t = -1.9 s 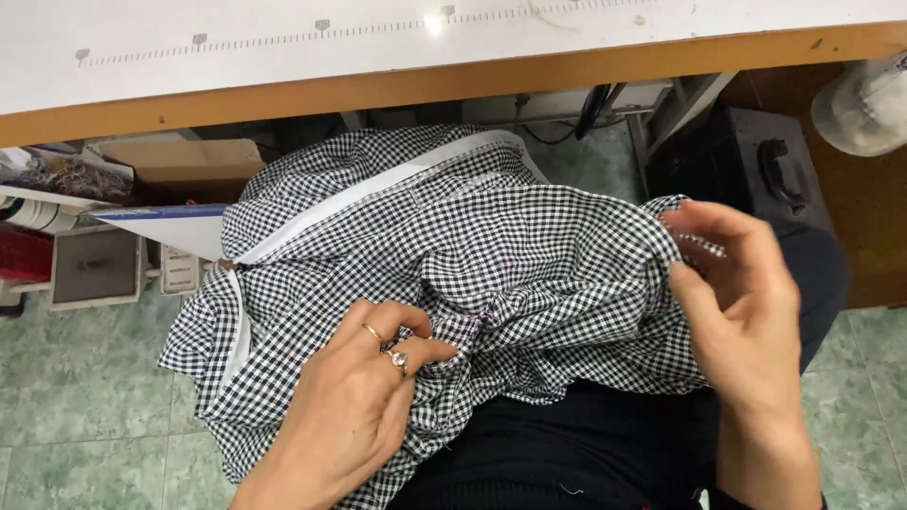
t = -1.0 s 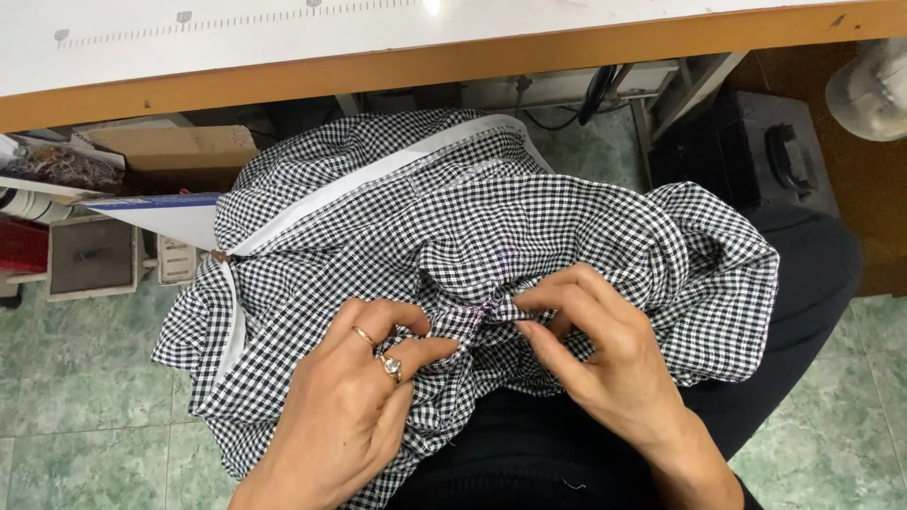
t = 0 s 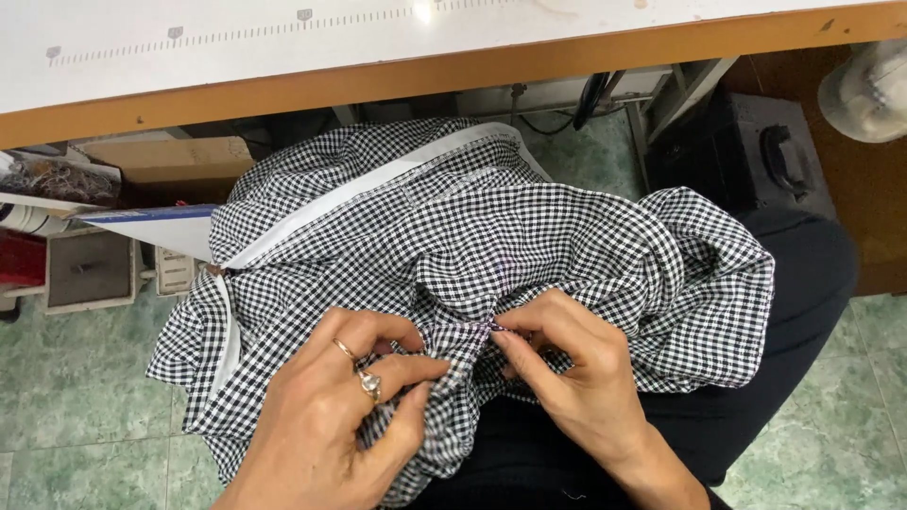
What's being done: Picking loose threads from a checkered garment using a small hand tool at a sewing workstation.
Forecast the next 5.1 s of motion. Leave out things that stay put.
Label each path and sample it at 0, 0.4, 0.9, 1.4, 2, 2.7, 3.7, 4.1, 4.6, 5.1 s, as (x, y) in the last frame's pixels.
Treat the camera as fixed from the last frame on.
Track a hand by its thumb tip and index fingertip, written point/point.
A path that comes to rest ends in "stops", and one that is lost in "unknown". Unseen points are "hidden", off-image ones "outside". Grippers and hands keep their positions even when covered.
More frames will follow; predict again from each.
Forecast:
left hand: (423, 387)/(445, 366) (453, 303)/(450, 277) (437, 289)/(431, 286) (456, 280)/(453, 278) (491, 233)/(451, 235) (480, 291)/(482, 222) (480, 310)/(502, 246) (483, 312)/(508, 258) (480, 317)/(496, 269) (480, 318)/(498, 270)
right hand: (498, 336)/(495, 330) (499, 337)/(495, 329) (500, 337)/(493, 326) (501, 334)/(495, 327) (505, 335)/(499, 325) (505, 333)/(505, 303) (506, 326)/(510, 303) (503, 323)/(497, 302) (502, 325)/(495, 308) (505, 322)/(498, 319)

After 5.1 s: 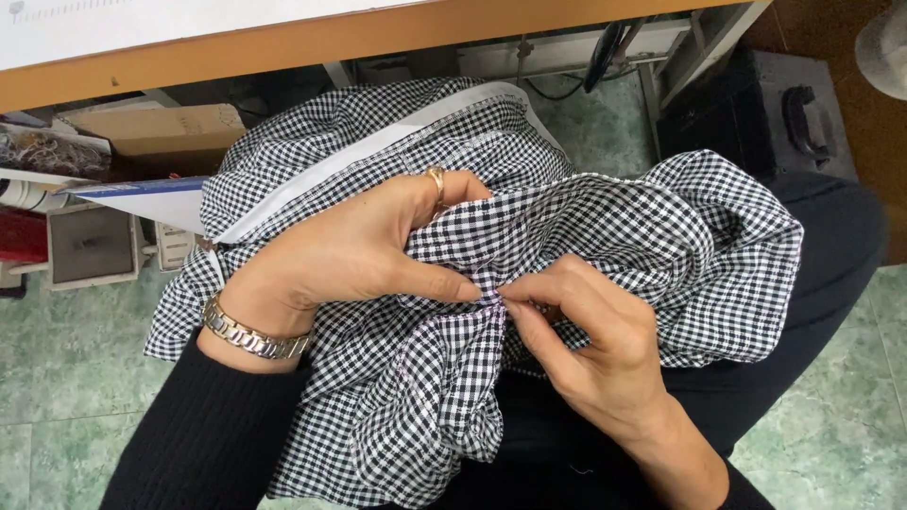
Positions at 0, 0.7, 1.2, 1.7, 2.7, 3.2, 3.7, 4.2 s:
black-and-white checkered garment: (465, 269) (457, 273) (452, 276) (445, 275) (458, 271) (459, 268) stops
left hand: (486, 296)/(506, 243) (515, 393)/(470, 308) (421, 386)/(409, 406) (373, 310)/(335, 270) (471, 289)/(461, 278) (460, 293)/(450, 290) (464, 280)/(456, 273) (488, 283)/(485, 256)
right hand: (512, 300)/(505, 297) (521, 296)/(525, 297) (529, 297)/(533, 301) (536, 295)/(536, 297) (526, 298)/(526, 300) (534, 292)/(537, 294) stops

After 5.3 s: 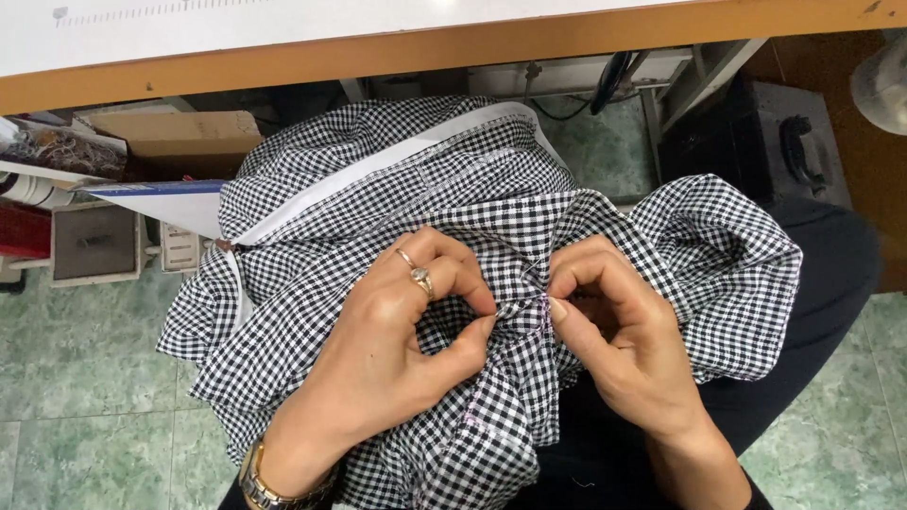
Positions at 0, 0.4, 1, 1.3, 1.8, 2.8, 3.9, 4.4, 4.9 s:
left hand: (488, 322)/(482, 315) (512, 305)/(514, 290) (484, 322)/(483, 315) (483, 309)/(468, 304) (384, 390)/(422, 357) (509, 335)/(494, 291) (500, 323)/(501, 292) (499, 321)/(491, 301) (502, 322)/(484, 296)
right hand: (549, 302)/(551, 305) (544, 308)/(546, 310) (546, 305)/(549, 309) (547, 304)/(551, 309) (546, 308)/(552, 314) (528, 310)/(532, 315) (521, 315)/(524, 314) stops

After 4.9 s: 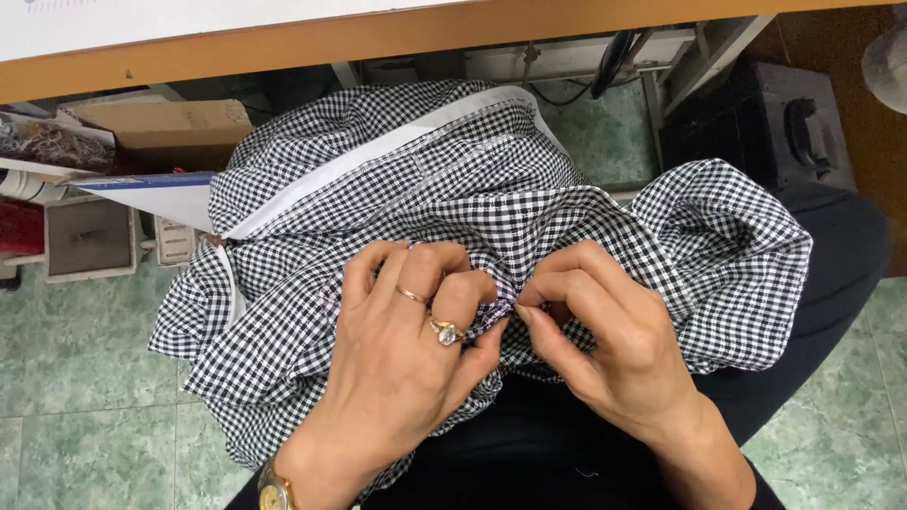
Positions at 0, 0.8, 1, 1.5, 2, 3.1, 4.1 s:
left hand: (502, 314)/(483, 287) (505, 314)/(493, 294) (507, 312)/(494, 294) (503, 309)/(493, 297) (461, 291)/(457, 279) (421, 292)/(418, 271) (420, 270)/(419, 255)
right hand: (522, 304)/(525, 302) (521, 307)/(525, 301) (521, 308)/(524, 300) (521, 309)/(523, 303) (613, 282)/(606, 285) (736, 221)/(697, 214) (697, 235)/(696, 197)

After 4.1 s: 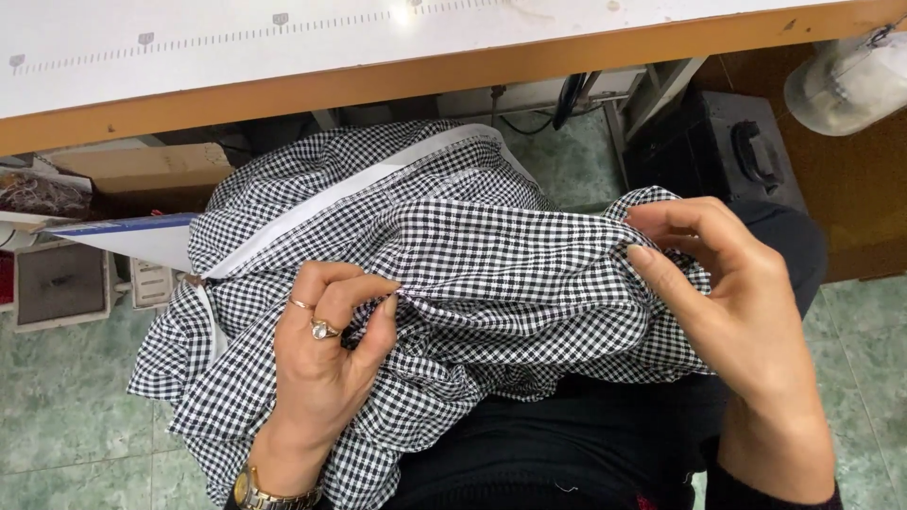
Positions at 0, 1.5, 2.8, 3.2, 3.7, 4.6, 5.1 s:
right hand: (634, 254)/(631, 220) (507, 343)/(489, 304) (564, 309)/(565, 310) (543, 302)/(544, 274) (573, 296)/(559, 272) (606, 303)/(606, 293) (620, 312)/(617, 314)

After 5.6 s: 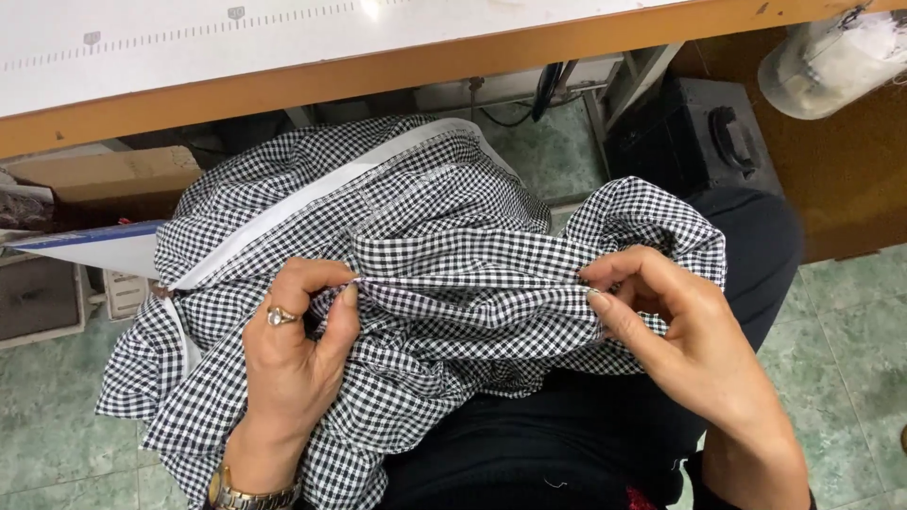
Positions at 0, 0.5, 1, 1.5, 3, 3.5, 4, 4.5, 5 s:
black-and-white checkered garment: (414, 289) (413, 292) (409, 291) (407, 290) (405, 289) (400, 291) (395, 293) stops
left hand: (349, 288)/(347, 278) (348, 283)/(349, 275) (348, 285)/(349, 277) (350, 290)/(352, 280) (354, 294)/(356, 284) (358, 297)/(356, 285) (365, 300)/(360, 291) (369, 310)/(364, 298) (369, 312)/(362, 299)
right hand: (592, 301)/(586, 287) (574, 307)/(573, 313) (478, 338)/(466, 310) (473, 299)/(462, 280) (443, 314)/(450, 292) (403, 324)/(412, 296) (403, 313)/(416, 300) (412, 305)/(407, 266) (411, 309)/(406, 276)

